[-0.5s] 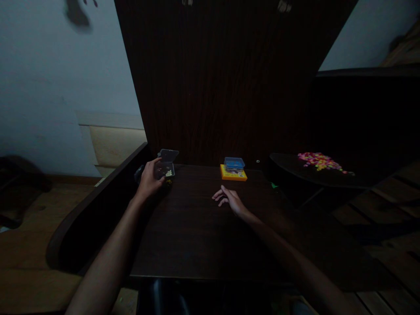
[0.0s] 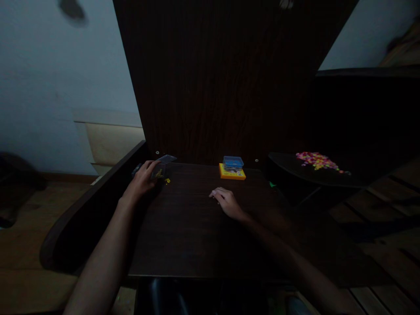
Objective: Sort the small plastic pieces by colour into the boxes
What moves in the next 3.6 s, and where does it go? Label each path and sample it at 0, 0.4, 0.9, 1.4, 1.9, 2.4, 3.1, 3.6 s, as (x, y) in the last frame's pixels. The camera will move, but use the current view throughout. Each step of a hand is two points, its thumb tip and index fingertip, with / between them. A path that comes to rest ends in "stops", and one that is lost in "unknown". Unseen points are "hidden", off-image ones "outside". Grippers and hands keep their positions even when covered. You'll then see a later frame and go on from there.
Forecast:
clear hinged plastic box: (161, 166) (168, 167) (170, 169) (173, 168) (171, 168) (155, 161) (160, 162) (164, 161)
small white plastic pieces: (159, 175) (162, 176) (166, 178) (168, 179) hidden hidden hidden hidden
left hand: (156, 177)/(162, 161) (157, 180)/(168, 164) (160, 180)/(172, 167) (160, 180)/(173, 167) (160, 178)/(172, 165) (155, 169)/(155, 158) (164, 169)/(158, 163) (170, 168)/(158, 171)
right hand: (211, 191)/(208, 199) (174, 188)/(173, 178) (162, 187)/(165, 176) (162, 187)/(165, 177) (162, 188)/(165, 176) (161, 188)/(159, 179) (162, 187)/(162, 185) (164, 188)/(164, 186)

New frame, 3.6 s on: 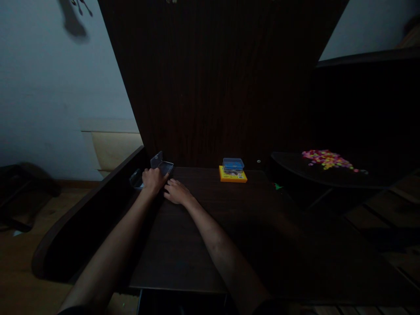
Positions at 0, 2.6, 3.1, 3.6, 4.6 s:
clear hinged plastic box: (163, 166) (155, 168) (155, 169) stops
right hand: (162, 194)/(163, 191) (162, 194)/(162, 190) (161, 194)/(160, 188) (160, 193)/(158, 180) (162, 193)/(157, 185)

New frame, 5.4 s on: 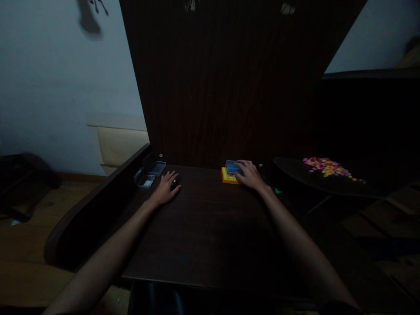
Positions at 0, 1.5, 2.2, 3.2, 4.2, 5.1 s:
clear hinged plastic box: (234, 165) (205, 198) (201, 196) (199, 198) (202, 187) (203, 189)
small blue plastic pieces: (233, 167) (204, 199) (197, 201) (200, 203) (200, 196) (199, 196)
left hand: (180, 186)/(178, 176) (205, 213)/(200, 178) (203, 209)/(201, 187) (202, 212)/(200, 184) (197, 199)/(195, 176) (190, 193)/(192, 175)
right hand: (236, 173)/(232, 164) (206, 208)/(199, 191) (207, 206)/(200, 197) (205, 203)/(201, 195) (207, 184)/(204, 191) (206, 187)/(204, 196)

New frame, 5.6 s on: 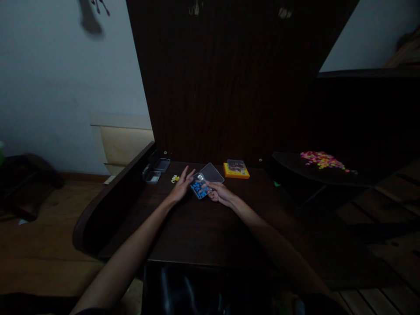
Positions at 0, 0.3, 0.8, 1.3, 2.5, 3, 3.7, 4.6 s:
clear hinged plastic box: (205, 181) (199, 176) (190, 168) (187, 168) (183, 170) (183, 167) (183, 169) (202, 159)
small blue plastic pieces: (200, 189) (194, 183) (186, 174) (185, 170) (182, 178) stops
left hand: (192, 178)/(188, 165) (184, 181)/(182, 165) (184, 183)/(178, 169) (186, 182)/(178, 170) (186, 182)/(178, 168) (186, 182)/(179, 170) (185, 181)/(181, 173) (188, 183)/(187, 177)

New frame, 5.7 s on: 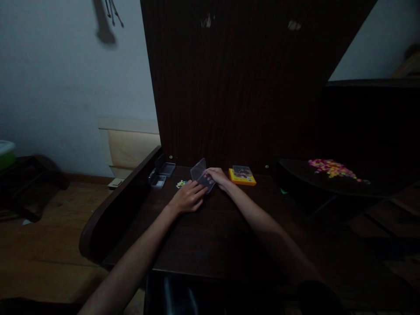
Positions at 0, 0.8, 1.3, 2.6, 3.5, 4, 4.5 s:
clear hinged plastic box: (203, 177) (180, 165) (181, 168) stops
clear hinged plastic box: (242, 172) (242, 172) (242, 172) (243, 172) (243, 175) (240, 177) (233, 177)
left hand: (201, 199)/(207, 191) (181, 176)/(185, 178) (181, 177)/(184, 180) (192, 186)/(187, 181) (191, 189)/(191, 184) (191, 189)/(193, 186) (197, 191)/(196, 177)
right hand: (205, 174)/(202, 174) (215, 185)/(213, 188) (216, 186)/(213, 188) (245, 178)/(244, 177) (237, 183)/(237, 173) (238, 181)/(235, 174) (235, 182)/(228, 177)

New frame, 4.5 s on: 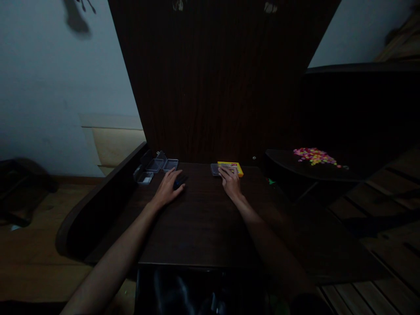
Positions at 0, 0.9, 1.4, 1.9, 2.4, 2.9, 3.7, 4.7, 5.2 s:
clear hinged plastic box: (220, 170) (194, 182) (193, 181) (192, 184) (192, 186) (191, 185) (190, 185) (190, 186) (184, 185)
left hand: (184, 185)/(183, 172) (194, 190)/(190, 173) (193, 189)/(190, 173) (193, 192)/(191, 176) (193, 193)/(192, 178) (193, 193)/(191, 177) (193, 194)/(191, 178) (193, 195)/(191, 177) (192, 193)/(190, 175)
right hand: (222, 174)/(215, 170) (197, 188)/(196, 174) (199, 188)/(196, 175) (199, 189)/(193, 183) (198, 191)/(193, 186) (198, 192)/(192, 185) (196, 191)/(193, 186) (197, 192)/(193, 187) (192, 189)/(185, 183)

